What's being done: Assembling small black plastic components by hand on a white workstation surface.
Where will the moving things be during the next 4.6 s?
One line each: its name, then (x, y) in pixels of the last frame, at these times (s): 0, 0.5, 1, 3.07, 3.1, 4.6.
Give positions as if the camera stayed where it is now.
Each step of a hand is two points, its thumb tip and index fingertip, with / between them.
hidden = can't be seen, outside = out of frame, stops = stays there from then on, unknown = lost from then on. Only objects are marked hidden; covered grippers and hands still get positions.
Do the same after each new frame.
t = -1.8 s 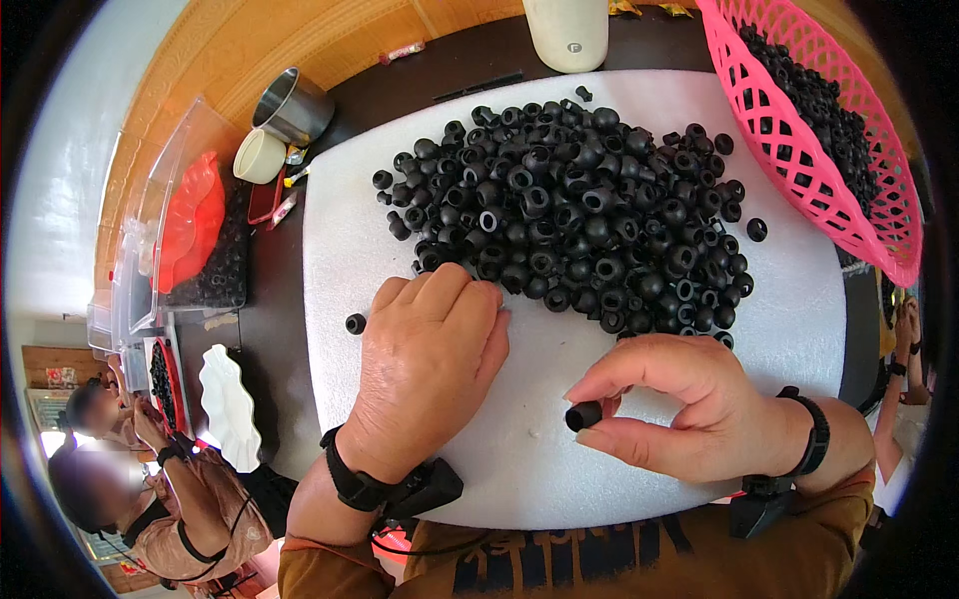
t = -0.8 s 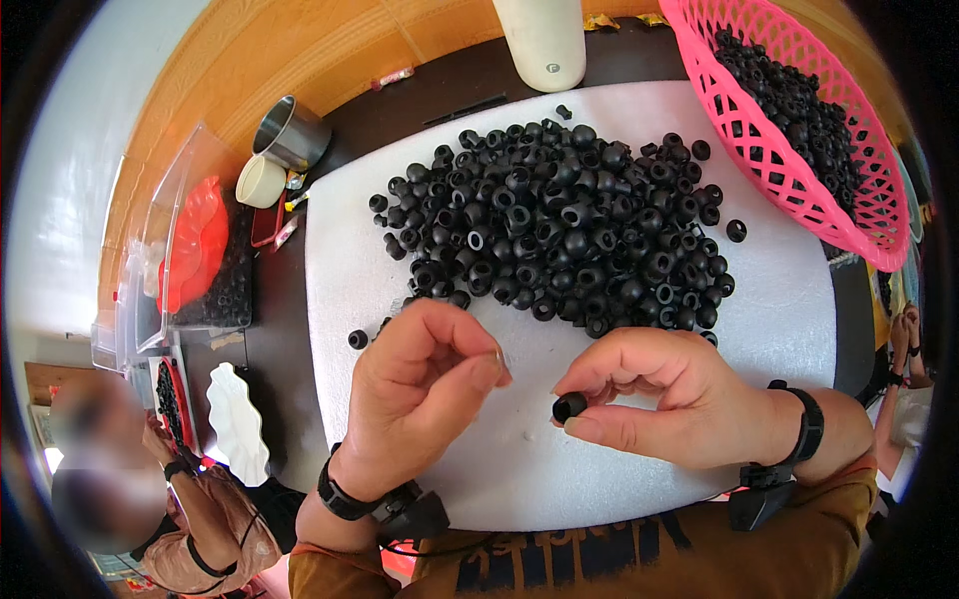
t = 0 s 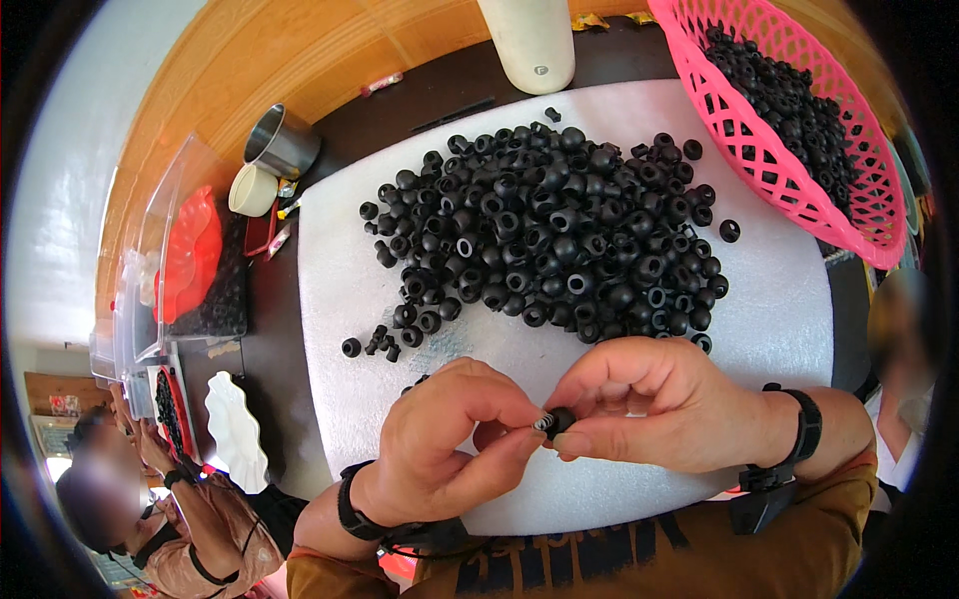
black hollow plastic ball: (560, 422) (602, 407) hidden (562, 415) (563, 415) (562, 425)
small black plastic plunger: (372, 347) (372, 347) (372, 347) (538, 410) (538, 411) hidden
left hand: (533, 429)/(532, 413) (539, 439)/(573, 410) (561, 466)/(578, 426) (527, 421)/(538, 382) (526, 422)/(538, 382) (548, 438)/(561, 392)
right hand: (570, 450)/(548, 419) (602, 435)/(590, 400) (622, 446)/(597, 408) (568, 442)/(556, 417) (567, 441)/(558, 418) (572, 451)/(554, 434)

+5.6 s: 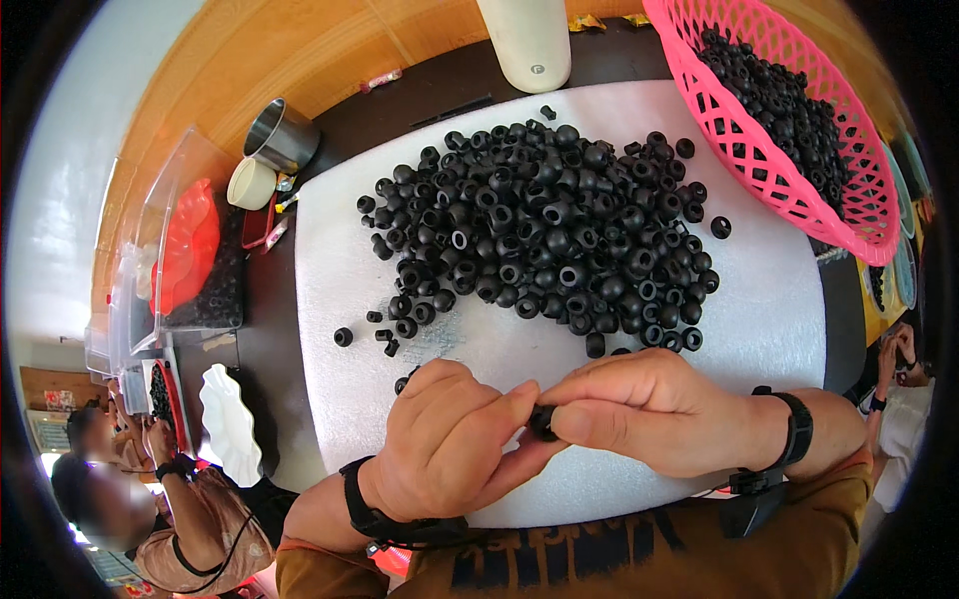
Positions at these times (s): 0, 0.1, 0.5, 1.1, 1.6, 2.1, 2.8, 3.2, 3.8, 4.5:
black hollow plastic ball: (544, 422) (543, 419) (526, 417) (536, 471) hidden hidden hidden hidden hidden hidden
small black plastic plunger: (375, 316) (375, 316) (375, 316) (375, 316) (375, 316) (375, 316) (375, 316) (365, 323) (517, 397) (515, 395)
left hand: (539, 421)/(538, 393) (537, 419)/(535, 390) (528, 423)/(529, 395) (522, 490)/(450, 431) (779, 153)/(671, 76) (347, 308)/(352, 289) (365, 335)/(365, 320) (362, 336)/(359, 321) (500, 419)/(513, 387) (382, 315)/(380, 300)
right hand: (565, 422)/(529, 428) (566, 415)/(527, 427) (553, 407)/(530, 425) (521, 453)/(508, 460) (540, 507)/(531, 492) (555, 490)/(556, 481) (568, 492)/(553, 476) (564, 492)/(553, 477) (566, 518)/(578, 499) (566, 508)/(568, 494)

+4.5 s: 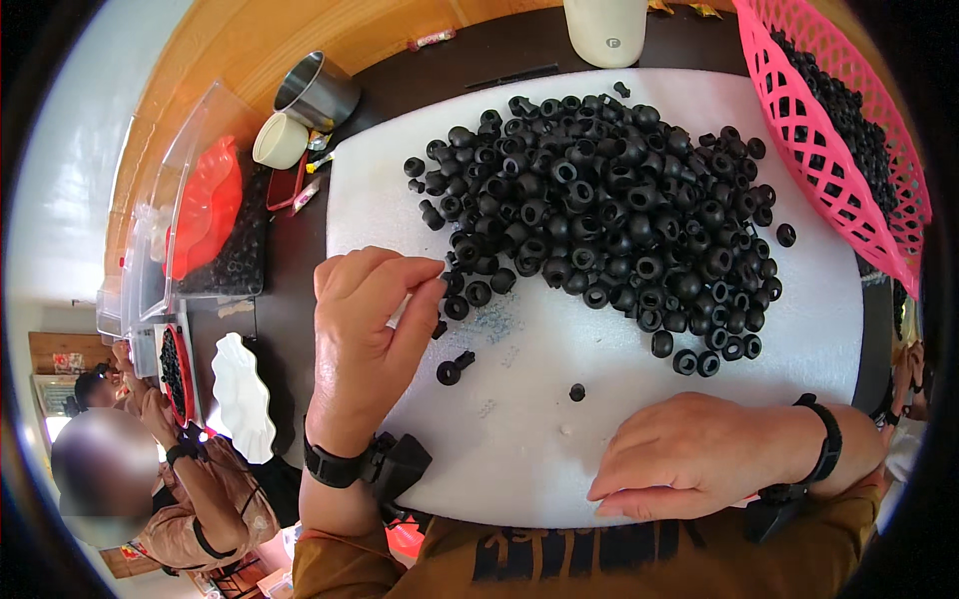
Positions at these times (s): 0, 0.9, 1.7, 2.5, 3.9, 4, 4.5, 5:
black hollow plastic ball: (453, 282) (564, 410) (617, 436) (673, 404) (662, 392) (659, 396) (611, 433) (609, 443)
left hand: (430, 291)/(429, 274) (548, 431)/(555, 383) (588, 446)/(593, 431) (480, 351)/(488, 330) (416, 297)/(420, 283) (417, 298)/(421, 287) (562, 440)/(596, 417) (562, 443)/(610, 420)
right hand: (613, 513)/(613, 496) (622, 441)/(588, 423) (617, 463)/(608, 432) (661, 433)/(660, 401) (651, 419)/(646, 385) (649, 423)/(644, 387) (617, 456)/(612, 421) (612, 465)/(611, 438)

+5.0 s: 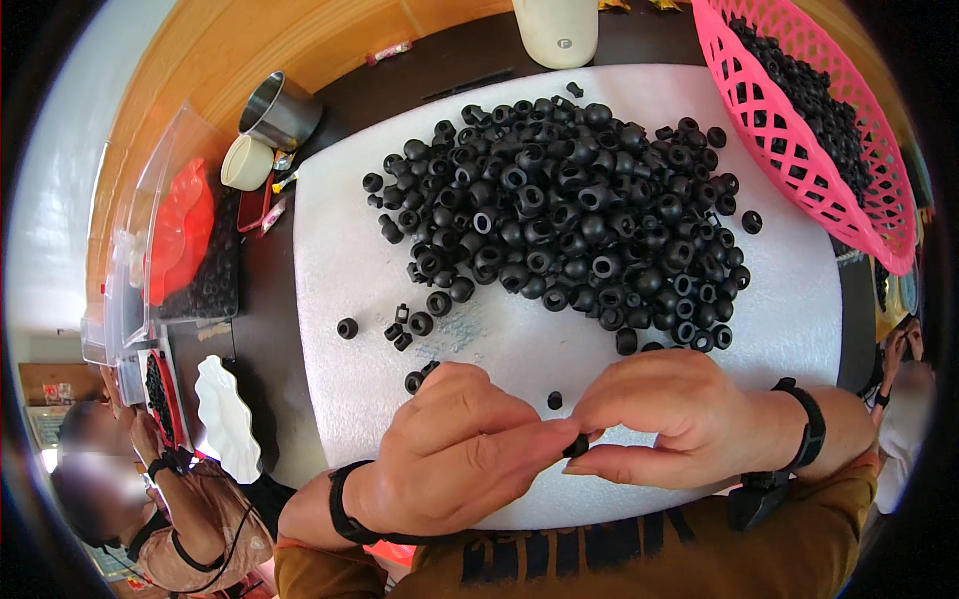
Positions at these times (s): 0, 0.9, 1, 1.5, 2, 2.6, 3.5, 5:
black hollow plastic ball: (577, 445) (602, 476) (610, 434) (608, 418) (583, 428) (576, 428) (575, 416) (572, 425)
small black plastic plunger: (554, 400) (554, 400) (554, 400) (551, 405) (547, 410) (543, 410) (548, 422) (554, 420)
small metal spring: hidden hidden (605, 433) (603, 415) (579, 427) (570, 428) (567, 414) hidden
left hand: (532, 447)/(574, 423) (542, 470)/(573, 464) (518, 446)/(540, 429) (530, 420)/(562, 393) (527, 424)/(555, 379) (540, 428)/(549, 388) (544, 441)/(550, 407) (536, 430)/(550, 396)
right hand: (583, 467)/(579, 440) (593, 494)/(575, 466) (603, 466)/(590, 434) (608, 436)/(593, 412) (589, 449)/(583, 427) (585, 449)/(577, 427) (583, 439)/(579, 417) (575, 447)/(581, 417)

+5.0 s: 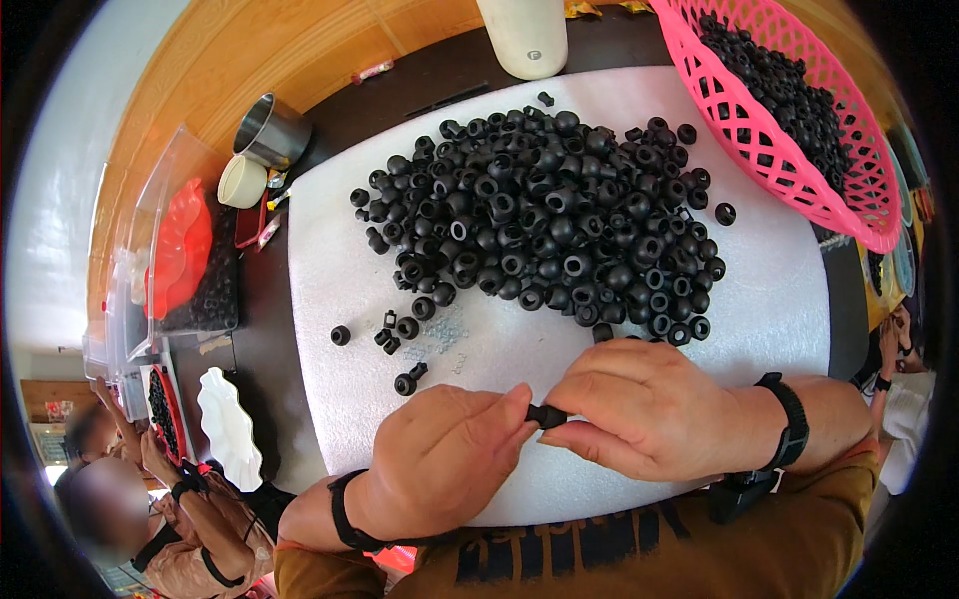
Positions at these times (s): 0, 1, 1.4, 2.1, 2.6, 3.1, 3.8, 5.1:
black hollow plastic ball: (553, 418) (552, 439) (553, 433) (543, 417) (539, 406) (546, 434) (527, 420) hidden
left hand: (520, 424)/(529, 391) (536, 438)/(534, 411) (539, 439)/(535, 411) (541, 419)/(527, 401) (528, 414)/(490, 413) (527, 450)/(483, 440) (527, 430)/(500, 423) (381, 337)/(381, 327)
right hand: (557, 440)/(560, 410) (554, 463)/(574, 440) (558, 456)/(572, 439) (561, 436)/(565, 436) (561, 428)/(550, 439) (550, 454)/(555, 463) (547, 402)/(545, 442) (534, 471)/(559, 462)

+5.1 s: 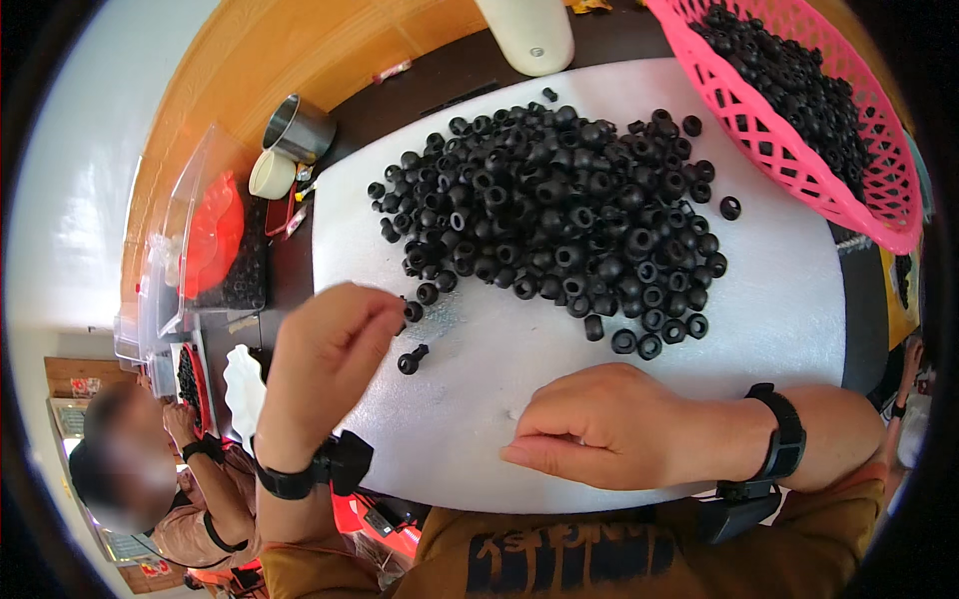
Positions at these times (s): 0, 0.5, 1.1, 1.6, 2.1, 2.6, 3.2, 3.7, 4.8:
black hollow plastic ball: (408, 364) (413, 374) (527, 379) (533, 383) (534, 406) (533, 385) (536, 383) (531, 387) (540, 398)
small metal spring: hidden hidden hidden hidden hidden hidden (493, 372) (524, 392) (535, 396)
left hand: (389, 317)/(390, 309) (432, 382)/(419, 351) (532, 409)/(516, 349) (532, 405)/(526, 353) (480, 400)/(476, 358) (454, 378)/(457, 356) (468, 379)/(467, 366) (512, 403)/(514, 378) (388, 366)/(386, 351)
right hand: (516, 454)/(548, 450) (524, 447)/(539, 442) (548, 346)/(513, 393) (550, 353)/(519, 383) (547, 392)/(511, 400) (551, 382)/(517, 374) (550, 383)/(524, 374) (544, 386)/(519, 385) (553, 396)/(528, 391)

